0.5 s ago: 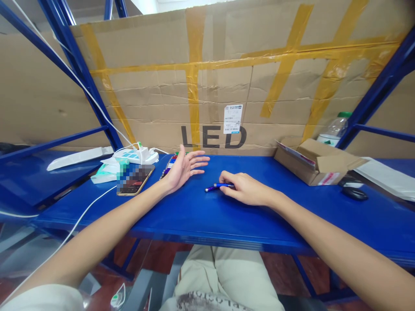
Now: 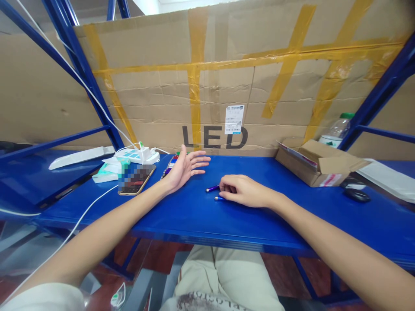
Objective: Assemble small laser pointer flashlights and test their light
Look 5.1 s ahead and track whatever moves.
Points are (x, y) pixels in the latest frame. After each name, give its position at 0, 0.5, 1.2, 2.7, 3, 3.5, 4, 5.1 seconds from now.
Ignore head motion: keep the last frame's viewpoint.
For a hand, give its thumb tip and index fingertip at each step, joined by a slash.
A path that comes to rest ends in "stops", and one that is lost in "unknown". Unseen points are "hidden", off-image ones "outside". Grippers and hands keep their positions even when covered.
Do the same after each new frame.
purple laser pointer: (215, 188) (220, 191) (225, 174) (223, 178) (224, 179) (223, 179) (223, 179) (222, 188)
left hand: (186, 143)/(207, 153) (186, 143)/(207, 153) (181, 141)/(206, 151) (179, 140)/(205, 150) (179, 140)/(205, 151) (179, 140)/(206, 150) (179, 140)/(206, 149) (207, 160)/(211, 166)
right hand: (221, 193)/(223, 195) (219, 189)/(218, 192) (224, 177)/(222, 178) (222, 179)/(216, 183) (222, 180)/(217, 184) (221, 180)/(215, 183) (221, 180)/(214, 182) (221, 191)/(220, 190)

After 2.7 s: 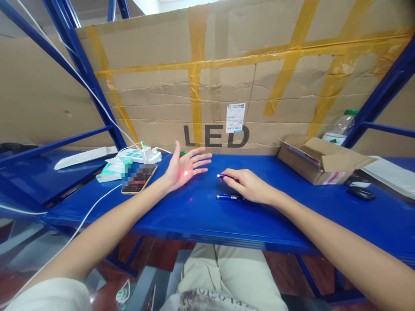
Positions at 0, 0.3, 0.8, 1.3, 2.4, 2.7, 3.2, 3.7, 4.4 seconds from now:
purple laser pointer: (224, 176) (225, 177) (225, 177) (224, 177) (224, 186) (224, 188) (224, 189) (226, 191) (222, 188)
left hand: (180, 139)/(207, 149) (180, 139)/(207, 149) (181, 139)/(207, 149) (181, 139)/(208, 148) (209, 159)/(212, 165) (217, 177)/(215, 183) (218, 185)/(216, 185) (217, 182)/(215, 183) (218, 193)/(219, 187)
right hand: (223, 178)/(218, 181) (223, 179)/(219, 182) (223, 179)/(216, 181) (223, 179)/(215, 181) (223, 189)/(222, 189) (223, 191)/(219, 189) (222, 188)/(221, 189) (231, 198)/(225, 190) (226, 194)/(231, 191)

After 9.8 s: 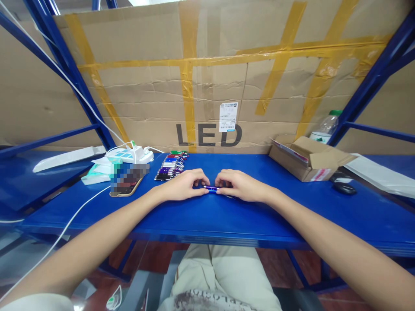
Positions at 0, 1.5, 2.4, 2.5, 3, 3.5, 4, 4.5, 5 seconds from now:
blue laser pointer: (213, 190) (181, 197) (162, 186) (162, 186) (163, 185) (164, 185) hidden hidden hidden
purple laser pointer: (213, 187) (181, 194) (162, 183) (162, 183) (164, 182) (165, 182) hidden hidden hidden
left hand: (209, 191)/(209, 186) (182, 197)/(178, 194) (163, 184)/(161, 184) (163, 184)/(161, 183) (163, 182)/(163, 182) (163, 183)/(167, 173) (172, 173)/(172, 165) (178, 166)/(177, 160) (176, 164)/(174, 160)

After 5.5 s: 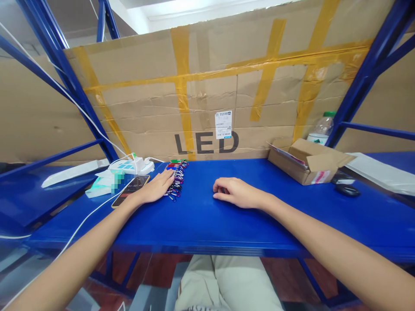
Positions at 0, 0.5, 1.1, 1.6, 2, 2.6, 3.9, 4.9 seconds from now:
bunch of silver, purple and black laser pointers: (171, 184) (171, 183) (172, 185) (174, 186) (191, 188) (253, 183) (252, 179) (252, 179)
left hand: (174, 176)/(173, 170) (174, 179)/(172, 170) (175, 181)/(173, 172) (176, 182)/(176, 173) (195, 183)/(191, 174) (258, 178)/(244, 169) (188, 168)/(181, 159) (185, 162)/(182, 161)
right hand: (214, 196)/(216, 195) (214, 196)/(216, 195) (215, 193)/(217, 194) (216, 189)/(217, 192) (245, 155)/(243, 159) (269, 145)/(266, 149) (257, 162)/(254, 165) (256, 164)/(254, 167)

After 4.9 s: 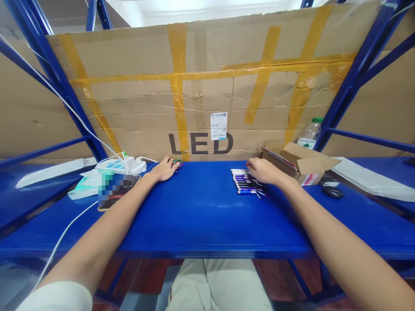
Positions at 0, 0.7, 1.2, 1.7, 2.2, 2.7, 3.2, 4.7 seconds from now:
left hand: (179, 162)/(176, 162) (181, 163)/(177, 162) (171, 157)/(170, 158) (169, 158)/(171, 159) (170, 159)/(171, 161) (172, 159)/(174, 161) (176, 162)/(177, 160) (176, 162)/(175, 163)
right hand: (250, 165)/(248, 168) (247, 167)/(245, 169) (248, 167)/(245, 169) (247, 166)/(245, 169) (241, 167)/(238, 169) (244, 166)/(240, 169) stops

